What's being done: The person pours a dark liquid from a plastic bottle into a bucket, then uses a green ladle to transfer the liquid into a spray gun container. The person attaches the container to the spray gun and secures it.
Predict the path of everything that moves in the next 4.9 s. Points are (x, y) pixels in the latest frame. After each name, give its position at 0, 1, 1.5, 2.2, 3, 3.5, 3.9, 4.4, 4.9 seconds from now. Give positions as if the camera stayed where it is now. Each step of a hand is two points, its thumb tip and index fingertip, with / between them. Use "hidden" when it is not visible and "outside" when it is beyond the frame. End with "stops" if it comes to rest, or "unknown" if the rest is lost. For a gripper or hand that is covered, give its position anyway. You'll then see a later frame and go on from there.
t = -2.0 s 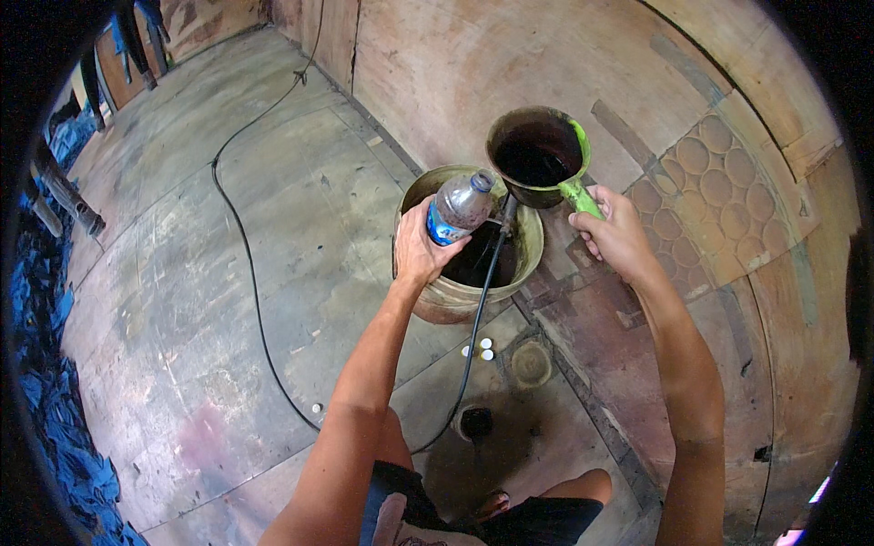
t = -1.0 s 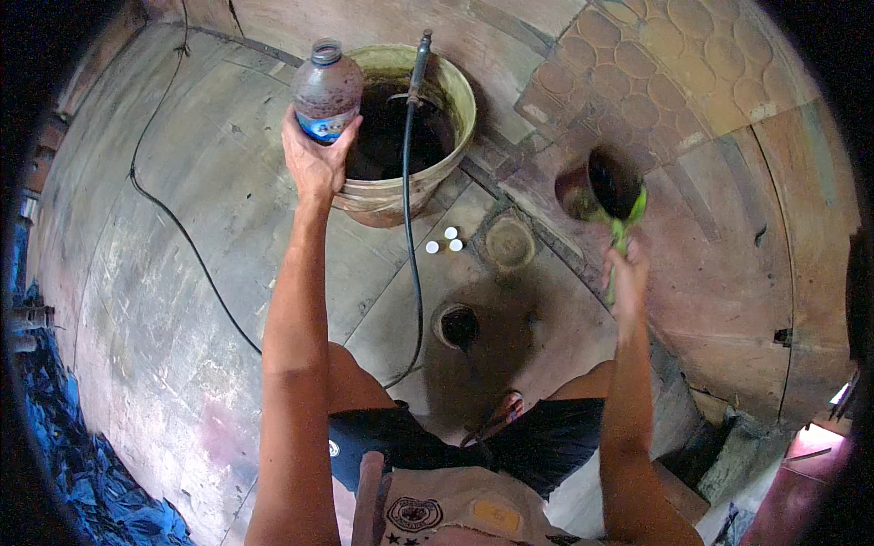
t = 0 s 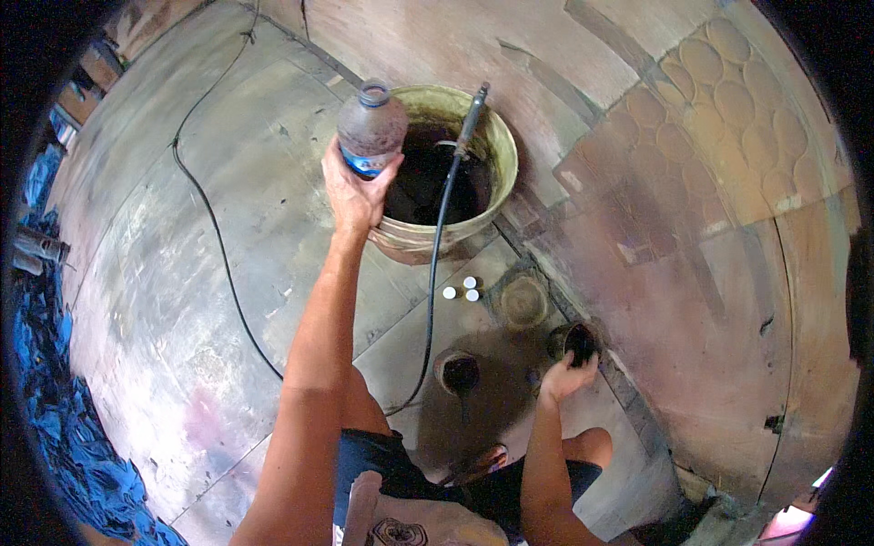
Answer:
clear plastic bottle with blue label: (370, 134) (382, 137) (377, 132) (375, 132) (360, 128) (359, 129) (370, 129) (390, 132) (405, 135)
green plastic ladle: (575, 344) (575, 347) (575, 347) (575, 347) (575, 347) (573, 345) (590, 351) (700, 312) (624, 100)
metal spray gun: (471, 123) (479, 62) (587, 174) (545, 197) (555, 202) stops
black air hose: (410, 400) (413, 384) (438, 394) (435, 390) (419, 377) stops
left hand: (400, 160)/(340, 133) (405, 163)/(350, 129) (402, 159)/(345, 130) (402, 161)/(347, 127) (388, 154)/(335, 128) (388, 153)/(335, 127) (397, 159)/(343, 126) (412, 163)/(360, 129) (419, 169)/(376, 127)
right hand: (573, 354)/(590, 354) (489, 78)/(499, 65) (597, 194)/(594, 169) (561, 215)/(554, 188) (635, 252)/(649, 234) (540, 366)/(544, 369) (569, 370)/(569, 373) (684, 370)/(683, 376) (676, 199)/(673, 194)

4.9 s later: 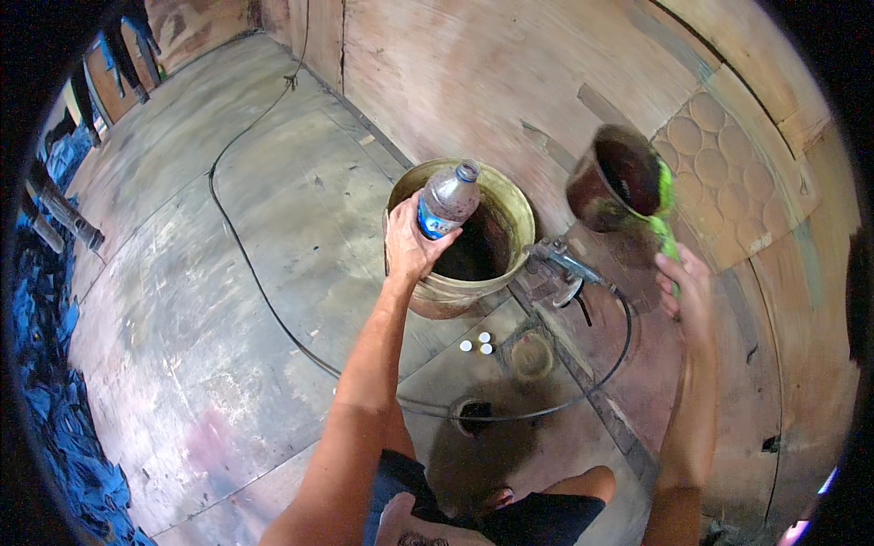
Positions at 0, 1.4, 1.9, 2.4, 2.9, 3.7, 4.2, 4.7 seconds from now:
green plastic ladle: (621, 182) (525, 141) (521, 136) (520, 131) (520, 127) (521, 122) stops
right hand: (659, 254)/(658, 251) (569, 204)/(578, 199) (568, 200)/(579, 190) (569, 196)/(581, 183) (571, 192)/(583, 178) (575, 187)/(587, 174) stops

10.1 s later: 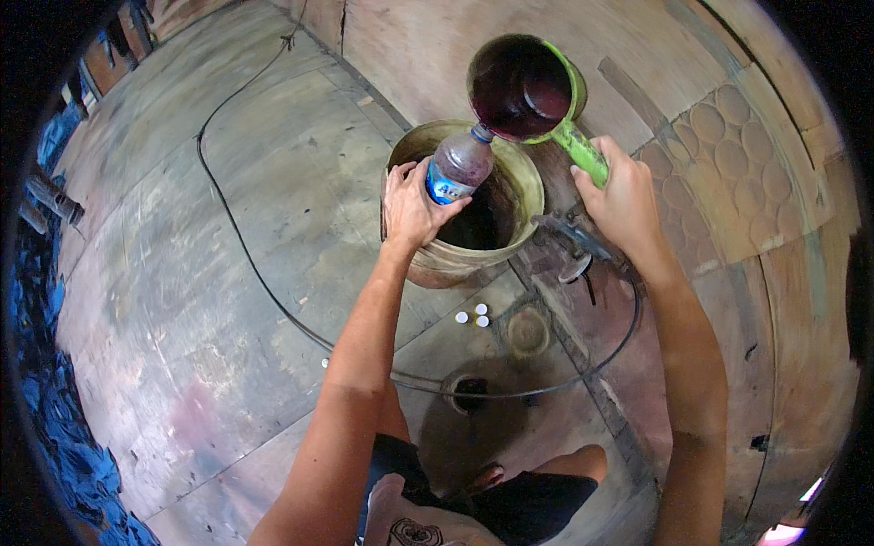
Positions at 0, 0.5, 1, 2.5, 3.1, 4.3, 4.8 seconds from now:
clear plastic bottle with blue label: (459, 165) (441, 161) (421, 152) (419, 175) (452, 210) (537, 336) (542, 343)
green plastic ladle: (527, 90) (654, 159) (626, 374) (552, 332) stops
blue bottle cap: hidden hidden (536, 401) (549, 413) (615, 418) (625, 350) (618, 357)
left hand: (465, 201)/(433, 159) (459, 198)/(425, 157) (451, 186)/(414, 157) (478, 231)/(467, 144) (516, 281)/(506, 185) (521, 373)/(540, 313) (527, 379)/(547, 318)
right hand: (579, 166)/(590, 152) (694, 241)/(691, 246) (598, 409)/(602, 405) (544, 403)/(546, 404) (620, 424)/(606, 416) (605, 357)/(609, 334) (600, 369)/(619, 352)

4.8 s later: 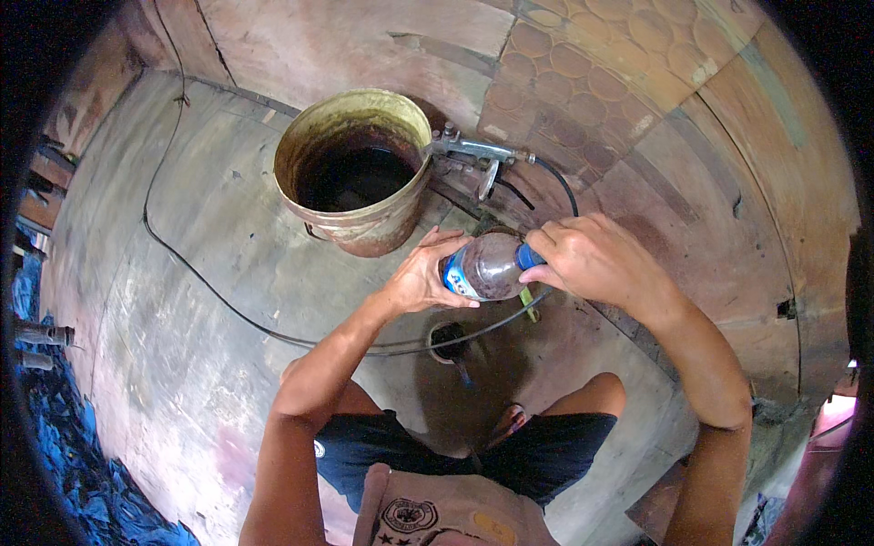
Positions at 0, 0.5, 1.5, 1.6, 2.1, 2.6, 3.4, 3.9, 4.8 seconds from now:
clear plastic bottle with blue label: (483, 268) (509, 281) (611, 290) (596, 290) (587, 289) (579, 289) stops
black air hose: (403, 352) (403, 352) (403, 352) (403, 352) (403, 352) (403, 352) (416, 298) (416, 294) (405, 326)
blue bottle cap: (530, 255) (559, 249) (648, 278) (627, 280) (617, 282) stops
metal spray gun cup with blue-handled strainer: (447, 341) (447, 341) (447, 341) (447, 341) (447, 341) (447, 341) (449, 343) (446, 343) (459, 326)
left hand: (473, 310)/(473, 241) (499, 321)/(484, 257) (464, 221)/(457, 209) (461, 222)/(452, 210) (449, 222)/(437, 208) (443, 249)/(436, 234) (409, 307)/(404, 305) (412, 305)/(404, 302) (422, 308)/(437, 318)
right hand: (530, 275)/(546, 248) (537, 243)/(574, 260) (635, 275)/(656, 284) (616, 278)/(636, 287) (618, 275)/(636, 289) (471, 378)/(485, 364) (457, 368)/(468, 337) (455, 355)/(458, 330) (440, 357)/(471, 314)

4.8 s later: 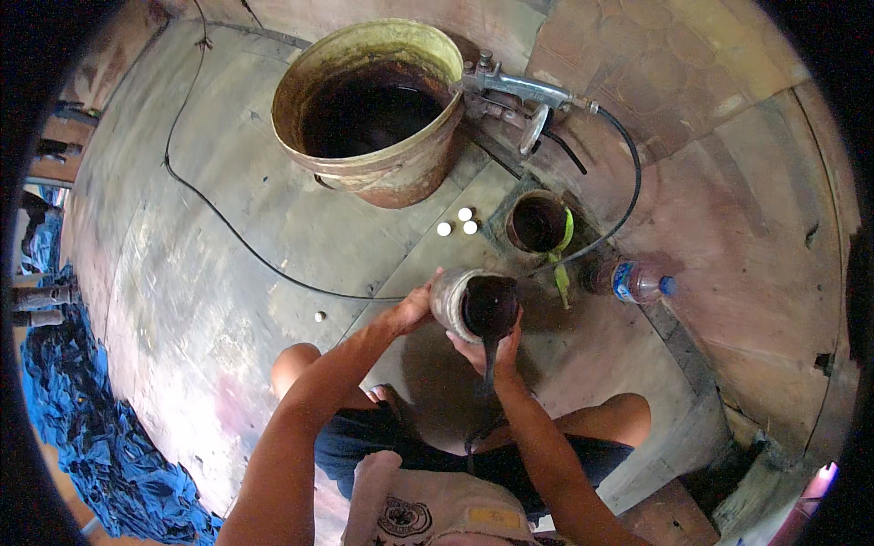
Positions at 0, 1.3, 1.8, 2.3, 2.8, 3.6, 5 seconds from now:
green plastic ladle: (541, 225) (542, 225) (541, 218) (504, 238) (370, 51) (386, 113) (360, 76)
metal spray gun cup with blue-handled strainer: (477, 304) (399, 247) (368, 255) (311, 261) (250, 208) (261, 192) (286, 186)
left hand: (441, 273)/(458, 285) (369, 217)/(435, 210) (349, 226)/(419, 212) (307, 241)/(365, 216) (243, 224)/(278, 183) (251, 215)/(281, 179) (271, 207)/(309, 177)
right hand: (451, 336)/(495, 290) (560, 288)/(563, 295) (551, 278)/(566, 270) (541, 313)/(549, 298) (444, 133)/(455, 114) (406, 130)/(406, 123) (435, 120)/(436, 108)

